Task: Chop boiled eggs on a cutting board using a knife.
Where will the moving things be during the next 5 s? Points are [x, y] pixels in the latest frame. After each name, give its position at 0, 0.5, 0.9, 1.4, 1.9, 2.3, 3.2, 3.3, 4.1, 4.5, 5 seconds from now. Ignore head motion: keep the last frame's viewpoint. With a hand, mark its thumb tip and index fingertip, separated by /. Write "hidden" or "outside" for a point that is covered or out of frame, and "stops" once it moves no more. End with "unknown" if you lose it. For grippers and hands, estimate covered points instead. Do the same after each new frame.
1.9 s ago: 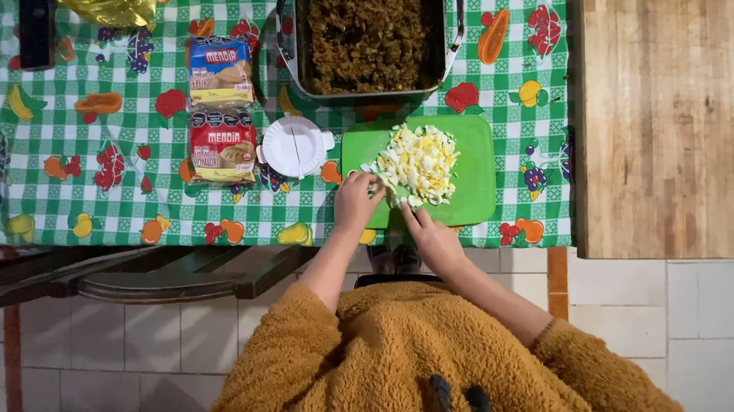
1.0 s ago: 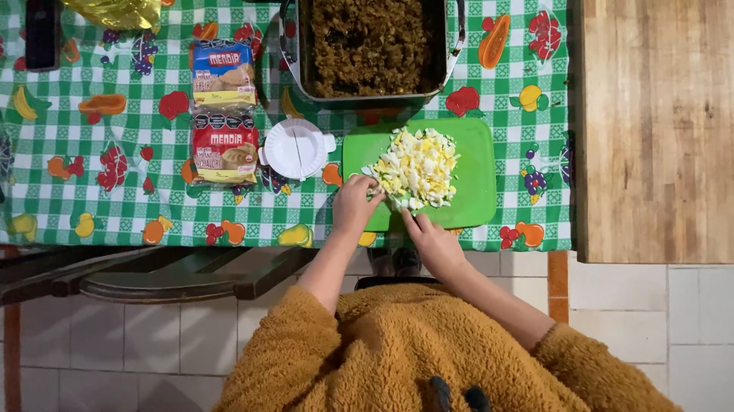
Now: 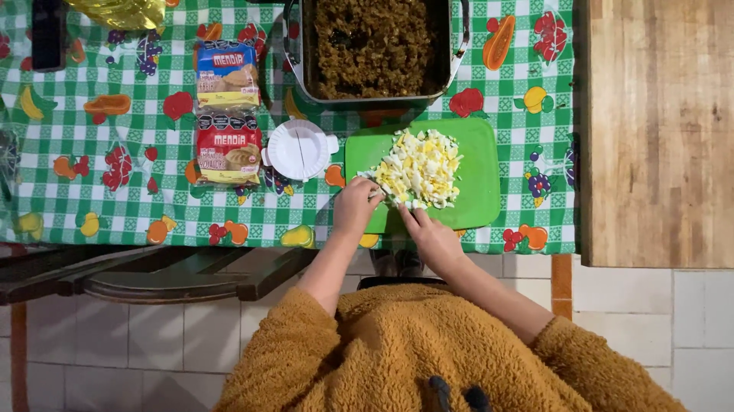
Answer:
small kitchen knife: [397, 203] [395, 207] [400, 209] [437, 193] [431, 202] [441, 187] [428, 196] [426, 195] [421, 197] [416, 204] [420, 196]
left hand: [383, 197]/[376, 189] [376, 196]/[370, 193] [377, 194]/[374, 192] [390, 186]/[397, 174] [357, 196]/[338, 179] [354, 197]/[341, 184] [352, 197]/[343, 186] [353, 197]/[343, 187] stops
right hand: [421, 238]/[403, 205] [425, 246]/[404, 210] [428, 247]/[409, 214] [453, 237]/[445, 198] [450, 240]/[436, 206] [463, 223]/[449, 192] [448, 235]/[433, 200] [448, 234]/[434, 201] [446, 234]/[429, 201] [443, 239]/[425, 207] [442, 234]/[426, 199]

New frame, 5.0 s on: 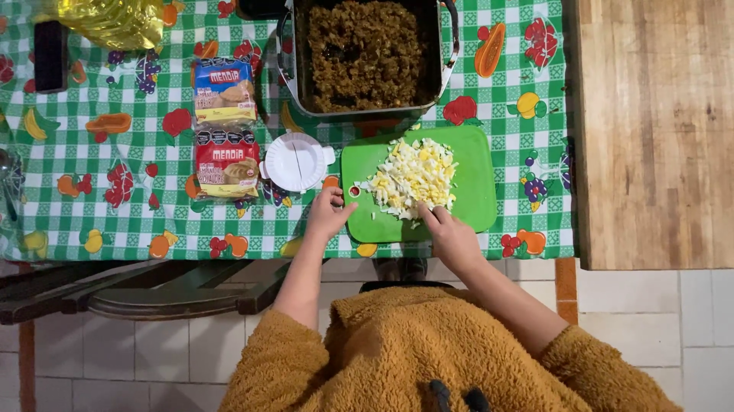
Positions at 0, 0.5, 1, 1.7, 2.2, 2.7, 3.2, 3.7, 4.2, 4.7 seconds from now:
small kitchen knife: [416, 200] [414, 195] [420, 201] [407, 185] [391, 167] [395, 178] [429, 194] [423, 184] [425, 186] [422, 204]
left hand: [356, 205]/[340, 194] [354, 207]/[340, 194] [352, 206]/[340, 193] [355, 208]/[341, 194] [354, 212]/[340, 193] [357, 213]/[342, 196] [355, 214]/[341, 198] [349, 207]/[341, 199] [342, 203]/[339, 199] [341, 200]/[339, 199]
right hand: [440, 238]/[422, 204] [439, 231]/[418, 196] [438, 242]/[424, 203] [430, 218]/[414, 189] [411, 197]/[395, 169] [415, 207]/[400, 179] [447, 231]/[432, 198] [442, 215]/[430, 188] [440, 217]/[433, 193] [447, 239]/[432, 209]

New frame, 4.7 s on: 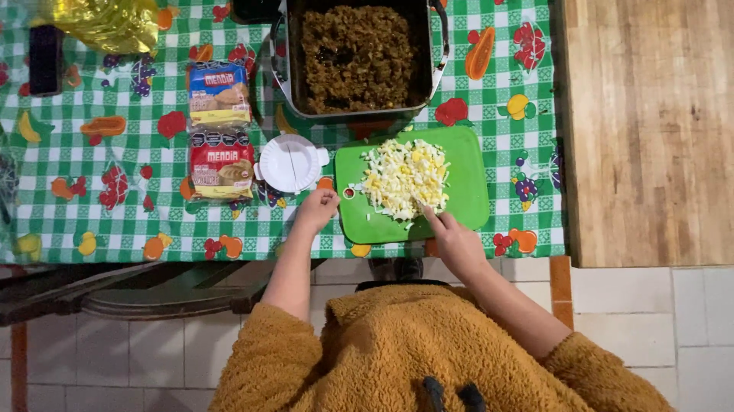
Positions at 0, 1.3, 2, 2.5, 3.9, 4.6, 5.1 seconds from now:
small kitchen knife: [419, 201] [416, 207] [409, 208] [406, 208] [440, 190] [455, 188] [451, 198]
left hand: [338, 200]/[336, 198] [390, 197]/[379, 187] [386, 193]/[382, 193] [384, 194]/[381, 195] [364, 192]/[362, 187] [362, 193]/[360, 188] [356, 199]/[352, 187]
right hand: [443, 236]/[428, 206] [441, 241]/[426, 213] [435, 244]/[417, 213] [431, 241]/[412, 211] [460, 223]/[444, 193] [470, 217]/[459, 191] [469, 227]/[456, 200]

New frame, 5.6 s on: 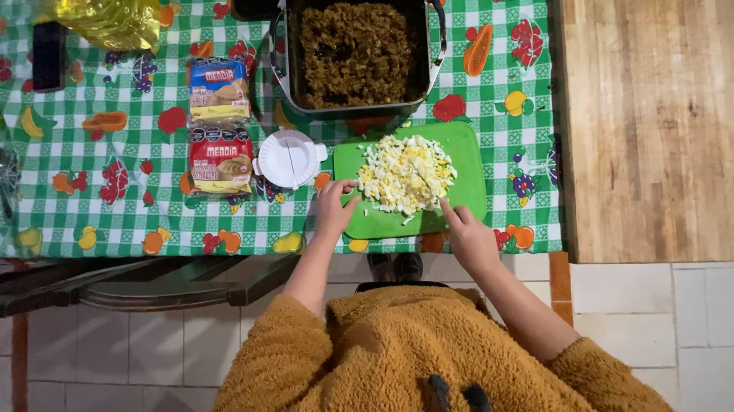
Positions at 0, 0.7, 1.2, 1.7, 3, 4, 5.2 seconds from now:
small kitchen knife: [436, 195] [423, 202] [418, 213] [417, 208] [428, 191] [418, 202] [394, 200]
right hand: [451, 234]/[442, 202] [447, 233]/[430, 205] [444, 245]/[423, 217] [442, 243]/[424, 216] [450, 222]/[434, 192] [436, 239]/[422, 204] [423, 232]/[401, 204]

